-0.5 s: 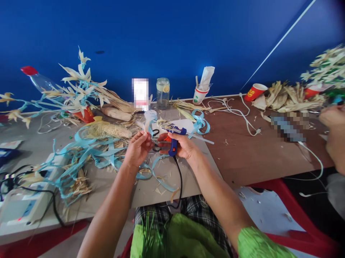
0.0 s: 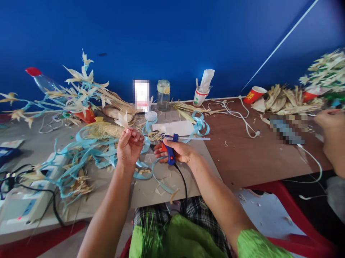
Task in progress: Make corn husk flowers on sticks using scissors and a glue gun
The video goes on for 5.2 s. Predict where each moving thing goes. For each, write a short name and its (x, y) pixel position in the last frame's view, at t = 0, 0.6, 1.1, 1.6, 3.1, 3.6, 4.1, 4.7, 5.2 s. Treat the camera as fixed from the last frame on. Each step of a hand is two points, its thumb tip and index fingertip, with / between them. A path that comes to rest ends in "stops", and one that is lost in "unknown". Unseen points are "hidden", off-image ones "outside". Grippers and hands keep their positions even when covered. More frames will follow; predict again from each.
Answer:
blue hot glue gun: (171, 146) (191, 129) (190, 128) (190, 129) (183, 134) (181, 135) (181, 134) (180, 135) (183, 133)
corn husk flower on a stick: (125, 122) (151, 133) (156, 133) (160, 136) (149, 128) stops
light blue ribbon strip: (156, 171) (166, 132) (167, 135) (169, 131) (159, 128) (159, 130) (156, 132) (155, 133) (156, 129)
left hand: (132, 130)/(131, 132) (156, 139)/(152, 138) (157, 140)/(154, 141) (159, 144)/(157, 144) (151, 137)/(151, 135) (150, 137)/(152, 134) (150, 137)/(147, 138) (151, 134)/(149, 131) (149, 136)/(152, 133)
right hand: (163, 139)/(158, 148) (197, 120)/(184, 123) (194, 120)/(182, 123) (192, 121)/(183, 123) (179, 128)/(173, 135) (176, 131)/(169, 137) (175, 132)/(168, 137) (174, 133)/(167, 136) (178, 130)/(172, 132)

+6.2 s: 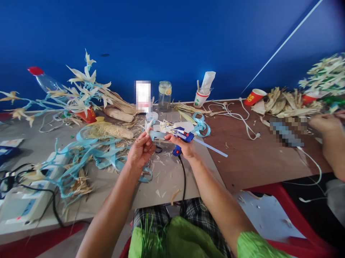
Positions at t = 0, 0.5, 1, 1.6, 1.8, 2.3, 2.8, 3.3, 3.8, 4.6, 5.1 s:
blue hot glue gun: (181, 137) (180, 136) (178, 135) (177, 135) (177, 135) (178, 135) (179, 136) (167, 141) stops
corn husk flower on a stick: (148, 128) (148, 128) (157, 132) (162, 134) (164, 133) (165, 133) (152, 131) (145, 129) stops
light blue ribbon strip: (156, 134) (153, 134) (149, 126) (148, 128) (148, 128) (150, 126) (159, 126) stops
left hand: (151, 136)/(151, 131) (151, 136)/(151, 130) (160, 139)/(158, 135) (163, 142)/(161, 141) (164, 142)/(162, 141) (166, 142)/(164, 140) (155, 137)/(151, 135) (149, 135)/(145, 133) stops
right hand: (171, 137)/(168, 137) (172, 135)/(168, 133) (168, 137)/(167, 135) (166, 138)/(167, 136) (166, 138)/(167, 137) (167, 137)/(168, 139) (169, 135)/(169, 135) (161, 146)/(162, 146) stops

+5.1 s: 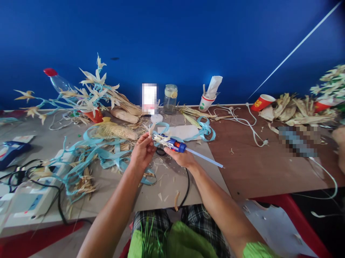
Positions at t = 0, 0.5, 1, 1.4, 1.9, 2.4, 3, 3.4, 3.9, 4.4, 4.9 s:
blue hot glue gun: (172, 144) (173, 144) (182, 143) (186, 140) (182, 139) stops
corn husk flower on a stick: (150, 130) (151, 130) (152, 130) (163, 134) (168, 137) (169, 135) (171, 135) (168, 138) (169, 137) (167, 136) (163, 134)
light blue ribbon strip: (163, 126) (163, 126) (159, 131) (157, 126) (155, 127) (154, 127) (156, 126) (154, 129) stops
left hand: (154, 137)/(150, 135) (153, 137)/(151, 135) (154, 137)/(151, 135) (163, 141)/(160, 140) (167, 144)/(165, 142) (165, 144)/(166, 140) (163, 139)/(164, 137) (166, 143)/(164, 145) (171, 147)/(167, 146) (170, 144)/(166, 147) (165, 140)/(160, 141)
right hand: (165, 148)/(165, 148) (166, 148)/(166, 149) (171, 144)/(171, 146) (183, 133)/(177, 135) (172, 143)/(173, 141) (170, 141)/(172, 142) (174, 138)/(176, 140) (169, 143)/(171, 144) (169, 142)/(173, 143) (169, 141)/(171, 142) (171, 141)/(174, 139)

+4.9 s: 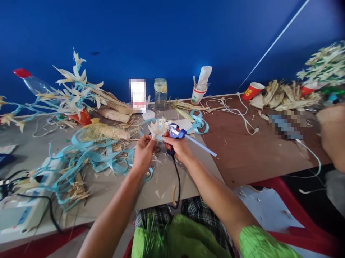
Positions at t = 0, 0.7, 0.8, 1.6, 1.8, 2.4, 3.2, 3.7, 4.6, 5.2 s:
blue hot glue gun: (175, 133) (182, 132) (180, 132) (181, 131) (182, 131) (180, 131) (178, 134) (176, 136) (180, 132) (176, 135)
corn husk flower on a stick: (155, 131) (153, 129) (154, 130) (164, 137) (164, 137) (153, 136) (156, 132) (157, 133) (156, 131) (153, 129)
light blue ribbon strip: (143, 127) (145, 126) (145, 125) (148, 125) (148, 124) (148, 123) (148, 125) (150, 124) (160, 138) (158, 139)
left hand: (158, 137)/(152, 139) (156, 137)/(152, 141) (157, 138)/(152, 140) (162, 146)/(157, 145) (161, 147)/(156, 144) (155, 145)/(151, 145) (156, 142)/(153, 144) (157, 143)/(154, 144) (156, 139)/(153, 142) (157, 138)/(152, 138)
right hand: (164, 138)/(166, 136) (172, 132)/(174, 131) (171, 133)/(170, 133) (168, 137)/(171, 136) (170, 137)/(172, 135) (170, 135)/(171, 136) (165, 138)/(167, 137) (164, 141)/(164, 140) (167, 138)/(171, 136) (162, 139)/(167, 138)

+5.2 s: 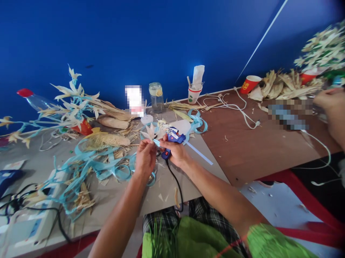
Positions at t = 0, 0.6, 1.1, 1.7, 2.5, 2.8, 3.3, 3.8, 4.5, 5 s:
light blue ribbon strip: (156, 143) (157, 142) (158, 143) (157, 144) (156, 144) (157, 144) (158, 148) (145, 128) (158, 144) (158, 146)

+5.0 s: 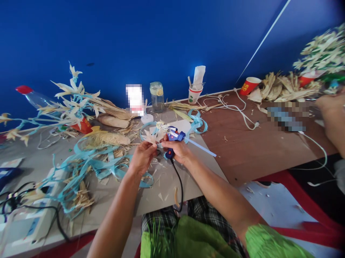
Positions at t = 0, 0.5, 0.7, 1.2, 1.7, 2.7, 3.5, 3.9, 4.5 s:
blue hot glue gun: (174, 135) (169, 140) (168, 140) (174, 136) (169, 137) (175, 136) (175, 136) (175, 136) (173, 138)
corn husk flower on a stick: (152, 137) (147, 136) (148, 135) (158, 131) (150, 134) (151, 132) (153, 132) (152, 132) (150, 132)
light blue ribbon strip: (158, 145) (150, 126) (149, 126) (144, 130) (144, 132) (157, 140) stops
left hand: (159, 145)/(157, 144) (158, 141)/(153, 137) (160, 142)/(154, 136) (157, 140)/(157, 139) (160, 141)/(157, 145) (157, 141)/(154, 140) (151, 139)/(153, 139) (154, 140)/(152, 142) (155, 142)/(152, 142)
right hand: (162, 144)/(166, 141) (156, 149)/(160, 144) (156, 148)/(160, 145) (160, 142)/(165, 140) (159, 144)/(163, 142) (162, 141)/(166, 140) (162, 141)/(166, 139) (161, 142)/(165, 140) (160, 143)/(164, 143)

